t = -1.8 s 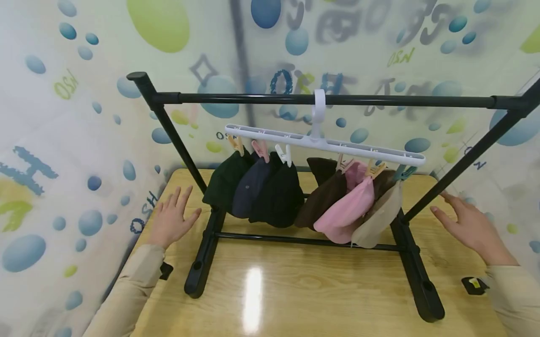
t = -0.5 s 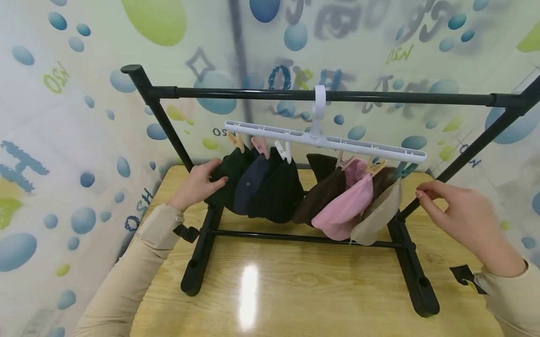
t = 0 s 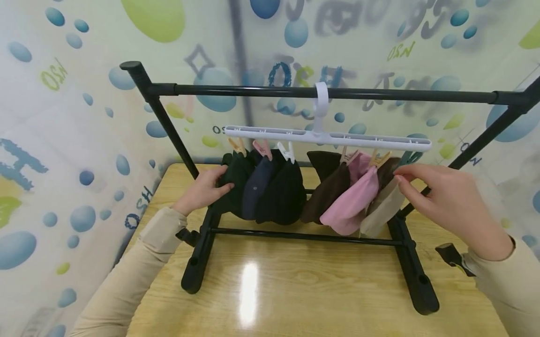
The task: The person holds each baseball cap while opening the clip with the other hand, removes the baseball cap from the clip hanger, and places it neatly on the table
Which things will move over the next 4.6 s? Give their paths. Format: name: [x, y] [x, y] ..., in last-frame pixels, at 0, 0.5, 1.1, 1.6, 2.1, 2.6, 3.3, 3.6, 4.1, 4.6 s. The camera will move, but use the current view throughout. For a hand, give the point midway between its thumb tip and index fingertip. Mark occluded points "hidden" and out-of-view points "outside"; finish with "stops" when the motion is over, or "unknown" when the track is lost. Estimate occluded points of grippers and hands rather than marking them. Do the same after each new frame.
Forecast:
dark green baseball cap: [232, 184] [232, 190] [236, 198] [248, 215] [258, 226] [262, 233] [260, 236] [261, 237] [261, 236] [254, 232]
white clip hanger: [321, 138] [321, 138] [321, 138] [331, 137] [337, 137] [336, 138] [336, 136] stops
left hand: [225, 184] [227, 189] [235, 199] [249, 208] [258, 215] [261, 216] [250, 225] [251, 225] [253, 227] [243, 227]
right hand: [392, 179] [324, 187] [269, 186] [249, 173] [250, 178] [249, 179] [251, 180] [251, 180] [251, 180] [252, 175]

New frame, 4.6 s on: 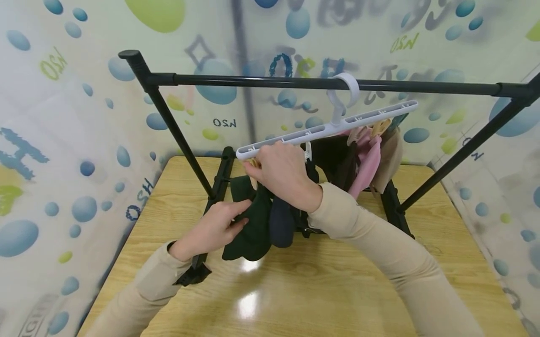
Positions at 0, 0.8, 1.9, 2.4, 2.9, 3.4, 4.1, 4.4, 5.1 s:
dark green baseball cap: [253, 225] [247, 223] [237, 214] [235, 225] [241, 232] stops
white clip hanger: [335, 126] [335, 129] [354, 129] [355, 128] [359, 130] [355, 131] [354, 130] [358, 131] [367, 133]
left hand: [242, 220] [230, 214] [201, 206] [191, 220] [187, 222] [185, 218] [190, 217] [193, 215] [215, 207]
right hand: [252, 167] [246, 154] [257, 150] [259, 151] [259, 147] [269, 136] [305, 116] [307, 120] [310, 133]

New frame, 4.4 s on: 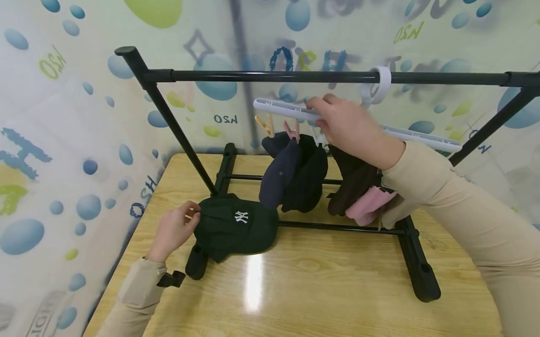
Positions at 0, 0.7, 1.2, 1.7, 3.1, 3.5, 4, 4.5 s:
navy baseball cap: [278, 172] [278, 172] [278, 172] [275, 183] [267, 190] [266, 190] [261, 197] [260, 202]
white clip hanger: [359, 125] [369, 128] [355, 126] [350, 126] [339, 124] stops
left hand: [194, 212] [216, 204] [246, 184] [272, 174] [274, 183] [272, 182] [278, 186] [276, 189]
right hand: [308, 115] [311, 128] [300, 131] [296, 129] [281, 129] [279, 140] [275, 149] [270, 147]

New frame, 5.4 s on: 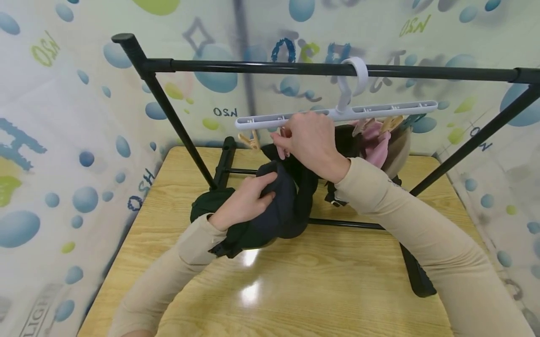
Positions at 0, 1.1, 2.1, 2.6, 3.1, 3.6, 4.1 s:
navy baseball cap: [273, 201] [252, 209] [249, 219] [249, 221] [257, 227] stops
white clip hanger: [341, 114] [338, 118] [338, 119] [345, 120] [346, 119] [347, 119] [355, 122]
left hand: [271, 192] [242, 188] [213, 207] [213, 211] [194, 199] [210, 190] [241, 181]
right hand: [276, 138] [270, 139] [274, 144] [279, 140] [283, 128] [290, 110] [295, 108]

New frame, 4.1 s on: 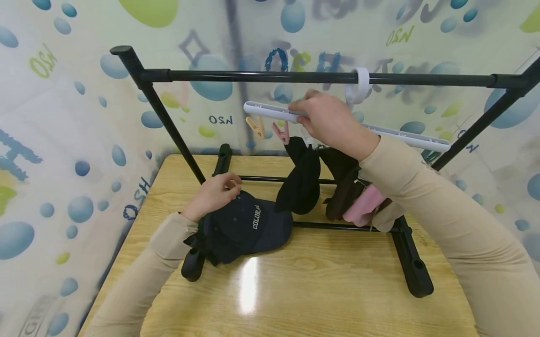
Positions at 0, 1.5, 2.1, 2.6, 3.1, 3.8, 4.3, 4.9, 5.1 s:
black baseball cap: [301, 181] [304, 181] [301, 176] [301, 178] [304, 189] [303, 193] [302, 209] [283, 212] [274, 212]
white clip hanger: [346, 126] [346, 125] [337, 124] [336, 124] stops
left hand: [237, 186] [298, 167] [295, 166] [295, 168] [302, 179] [303, 182] [299, 189] [277, 186] [270, 187]
right hand: [289, 114] [288, 119] [295, 116] [307, 144] [302, 142] [301, 135] stops

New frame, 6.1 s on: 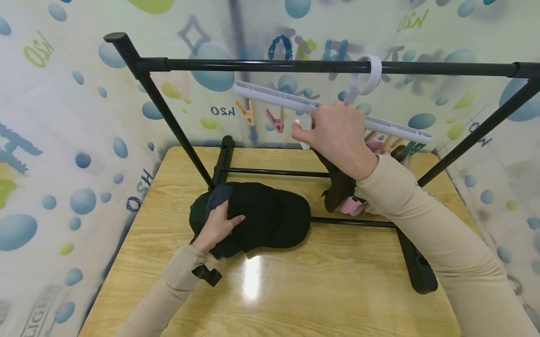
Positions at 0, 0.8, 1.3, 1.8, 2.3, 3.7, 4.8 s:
brown baseball cap: [338, 186] [338, 186] [338, 186] [338, 186] [338, 186] [319, 173] [316, 175]
white clip hanger: [341, 114] [333, 106] [333, 106] [332, 105] [332, 109] [307, 117] [300, 119]
left hand: [234, 205] [234, 208] [229, 218] [218, 206] [226, 198] [317, 172] [320, 168]
right hand: [306, 129] [321, 136] [368, 126] [375, 153] [385, 153] [376, 131] [366, 136]

